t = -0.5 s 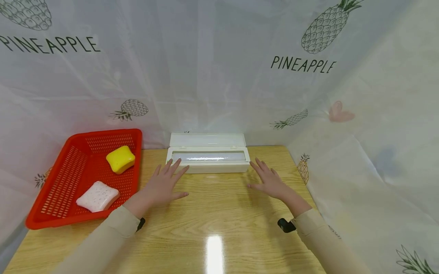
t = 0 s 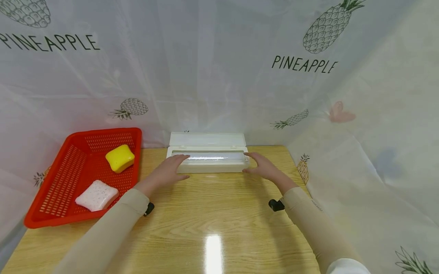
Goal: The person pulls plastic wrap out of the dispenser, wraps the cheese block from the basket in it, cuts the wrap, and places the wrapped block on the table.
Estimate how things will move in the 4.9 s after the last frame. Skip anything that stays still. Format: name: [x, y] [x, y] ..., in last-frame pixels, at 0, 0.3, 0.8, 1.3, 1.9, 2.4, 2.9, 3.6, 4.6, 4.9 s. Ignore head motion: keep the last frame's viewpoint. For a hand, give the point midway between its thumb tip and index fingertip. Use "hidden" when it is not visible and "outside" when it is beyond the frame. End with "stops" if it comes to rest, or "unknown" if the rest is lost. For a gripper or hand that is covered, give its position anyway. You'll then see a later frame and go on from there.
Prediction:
clear plastic wrap sheet: [209, 158] [209, 158] [209, 158] [209, 156] [209, 155] [209, 154] [210, 154] [209, 152] [209, 146] [210, 142]
left hand: [189, 167] [189, 164] [187, 161] [185, 159] [187, 159] [186, 158] [180, 159] [177, 152] [175, 140] [174, 133]
right hand: [246, 163] [243, 159] [242, 158] [242, 154] [242, 149] [242, 147] [242, 147] [245, 143] [251, 128] [253, 122]

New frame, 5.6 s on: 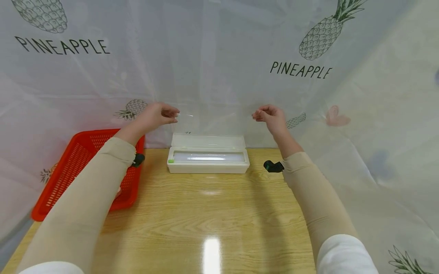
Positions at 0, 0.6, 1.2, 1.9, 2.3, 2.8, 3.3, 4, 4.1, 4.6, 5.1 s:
clear plastic wrap sheet: [212, 135] [213, 132] [216, 130] [217, 148] [217, 162] [214, 181] [212, 193] [209, 199] [209, 200] stops
left hand: [177, 117] [176, 105] [174, 100] [167, 144] [160, 167] [158, 211] [164, 238] [168, 250] [169, 251] [170, 255] [172, 256]
right hand: [259, 109] [266, 100] [275, 97] [283, 137] [283, 166] [282, 206] [268, 228] [256, 239] [256, 240] stops

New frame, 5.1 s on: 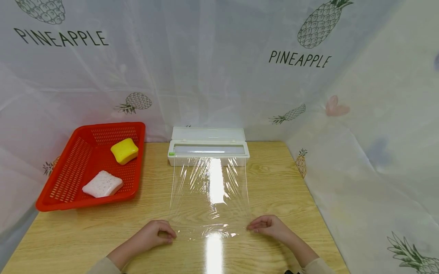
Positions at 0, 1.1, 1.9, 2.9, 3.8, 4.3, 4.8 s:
white square cheese block: [103, 184] [103, 184] [102, 183] [104, 183] [111, 160] [155, 166] [188, 188]
left hand: [173, 245] [131, 182] [105, 194] [104, 195] [106, 172] [145, 180] [180, 200]
right hand: [254, 231] [231, 195] [193, 195] [189, 200] [193, 192] [199, 191] [199, 195]

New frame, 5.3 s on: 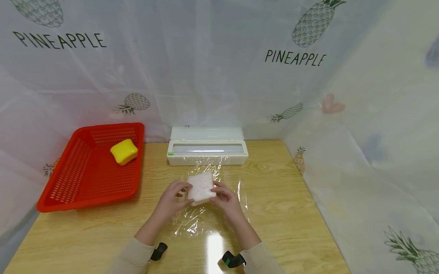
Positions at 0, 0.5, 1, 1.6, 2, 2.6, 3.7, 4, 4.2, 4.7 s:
white square cheese block: [201, 188] [207, 193] [208, 197] stops
left hand: [193, 198] [197, 203] [198, 207] [200, 208] [191, 214] [173, 231] [170, 239] [171, 238] [171, 237] [169, 225]
right hand: [210, 198] [217, 206] [216, 209] [217, 210] [228, 211] [246, 224] [250, 237] [251, 236] [251, 234] [254, 217]

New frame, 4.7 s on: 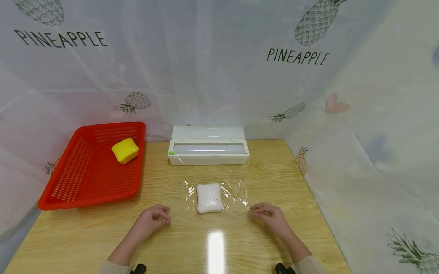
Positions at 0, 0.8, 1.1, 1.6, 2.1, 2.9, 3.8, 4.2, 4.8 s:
left hand: [169, 225] [171, 208] [172, 208] [174, 208] [174, 206] [176, 208] [170, 205] [188, 209] [199, 213]
right hand: [255, 217] [251, 200] [247, 200] [245, 200] [246, 199] [245, 200] [250, 197] [236, 204] [225, 210]

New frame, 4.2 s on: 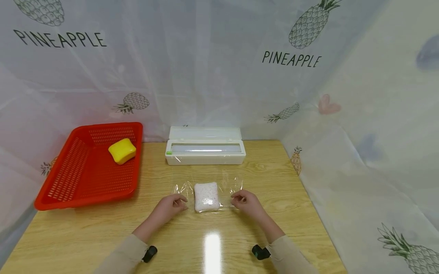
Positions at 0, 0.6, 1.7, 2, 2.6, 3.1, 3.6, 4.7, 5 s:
clear plastic wrap sheet: [206, 187] [206, 187] [206, 187] [206, 187] [206, 187] [206, 186] [206, 186] [206, 180] [206, 176]
white square cheese block: [206, 196] [206, 196] [206, 196] [206, 196] [206, 196] [206, 196] [206, 196] [207, 190] [206, 185]
left hand: [186, 208] [197, 211] [176, 217] [168, 219] [199, 214] [204, 212] [204, 211] [200, 198] [203, 192]
right hand: [233, 203] [222, 208] [246, 214] [249, 215] [219, 210] [208, 211] [208, 210] [211, 201] [211, 191]

